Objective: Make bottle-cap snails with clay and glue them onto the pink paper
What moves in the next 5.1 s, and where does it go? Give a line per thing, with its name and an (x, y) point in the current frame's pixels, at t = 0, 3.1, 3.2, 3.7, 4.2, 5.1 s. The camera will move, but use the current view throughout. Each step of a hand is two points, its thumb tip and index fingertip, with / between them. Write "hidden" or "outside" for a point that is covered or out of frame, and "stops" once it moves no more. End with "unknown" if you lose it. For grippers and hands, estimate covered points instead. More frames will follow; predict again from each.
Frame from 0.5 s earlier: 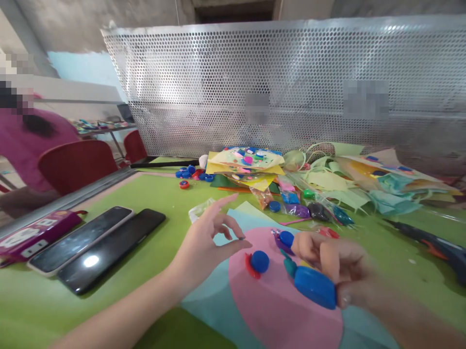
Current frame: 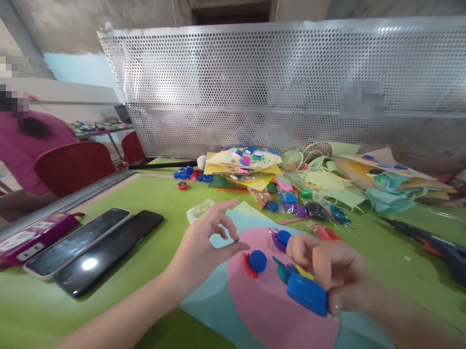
blue bottle-cap snail with teal clay body: (305, 291) (298, 333) (295, 332) stops
left hand: (247, 240)/(238, 201) (281, 336)/(238, 199) (283, 336)/(240, 199) (280, 309)/(259, 215) (281, 310)/(263, 217) (280, 307)/(256, 210)
right hand: (333, 318)/(332, 302) outside/(313, 345) outside/(319, 336) outside outside/(312, 347) outside/(322, 346)

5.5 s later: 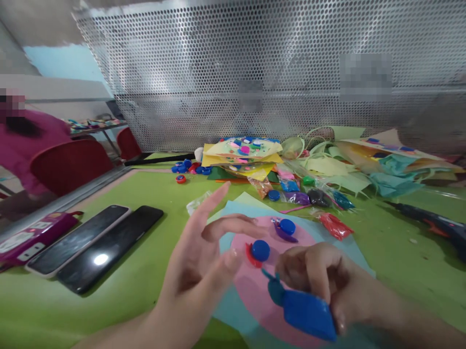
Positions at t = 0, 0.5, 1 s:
blue bottle-cap snail with teal clay body: (306, 312) (280, 245) (274, 240)
left hand: (244, 254)/(236, 189) (285, 274)/(269, 243) (280, 252)/(277, 261)
right hand: (343, 343)/(338, 316) (282, 264)/(297, 272) (291, 254)/(281, 263)

